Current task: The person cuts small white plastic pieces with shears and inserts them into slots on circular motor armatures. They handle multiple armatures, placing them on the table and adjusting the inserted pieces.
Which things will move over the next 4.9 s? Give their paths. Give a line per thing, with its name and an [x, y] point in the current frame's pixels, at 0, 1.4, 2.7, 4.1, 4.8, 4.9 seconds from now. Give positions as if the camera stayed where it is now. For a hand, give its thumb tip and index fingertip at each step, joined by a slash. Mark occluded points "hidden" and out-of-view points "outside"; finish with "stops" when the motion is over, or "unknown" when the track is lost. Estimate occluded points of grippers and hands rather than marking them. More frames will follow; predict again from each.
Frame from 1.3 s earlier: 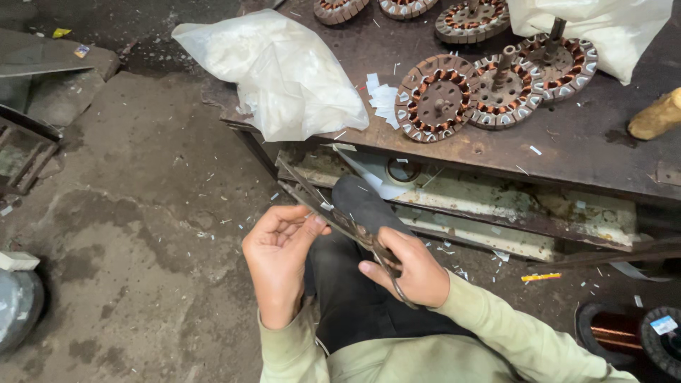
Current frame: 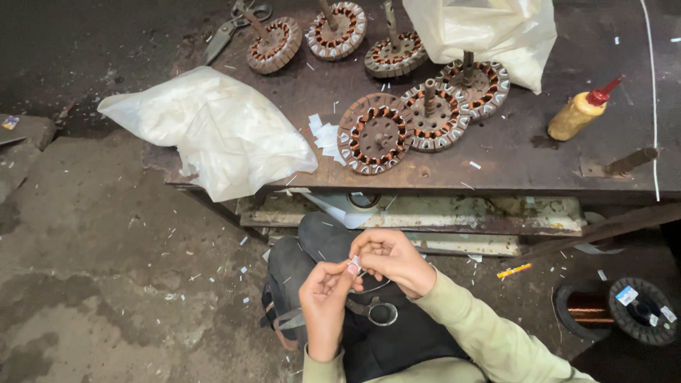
small white plastic piece: [353, 265] [370, 143] [398, 159] hidden hidden hidden
copper-wound armature, partly fitted with white inserts: [376, 134] [374, 150] [399, 163] [378, 129] stops
left hand: [351, 267]/[351, 266] [376, 164]/[363, 133] [395, 171]/[387, 152] [360, 112]/[357, 99] [356, 116]/[350, 105] [356, 116]/[350, 107]
right hand: [360, 261]/[352, 255] [381, 134]/[381, 123] [407, 168]/[406, 147] [395, 125]/[400, 119] [383, 169]/[380, 154] [385, 164]/[380, 152]

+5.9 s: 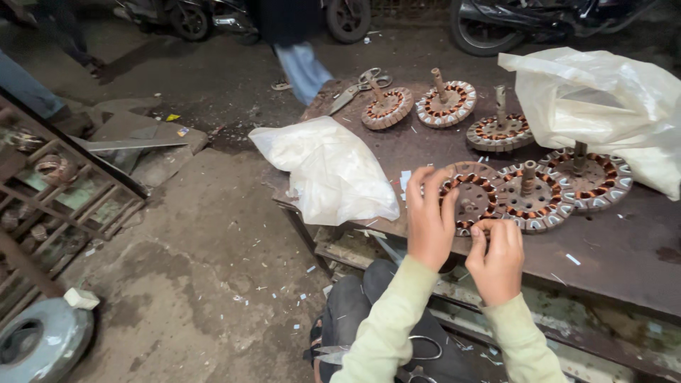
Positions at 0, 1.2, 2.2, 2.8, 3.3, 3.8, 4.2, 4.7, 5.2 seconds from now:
copper-wound armature, partly fitted with white inserts: [468, 199] [478, 200] [483, 194] [490, 194] [497, 197] [493, 200] [495, 200] [503, 203] [521, 195]
left hand: [454, 192]/[449, 176] [470, 230]/[471, 221] [476, 229]/[475, 221] [482, 227]/[480, 220] [487, 228]/[487, 223] [484, 226]/[484, 223] [489, 231]/[484, 226] [470, 211]/[448, 193] [461, 202]/[442, 179]
right hand: [476, 230]/[480, 230] [483, 223]/[488, 219] [501, 209]/[521, 189] [504, 210]/[524, 189] [516, 213]/[535, 191] [515, 214]/[536, 192] [513, 214]/[534, 192] [523, 216]/[544, 194] [544, 217]/[574, 194]

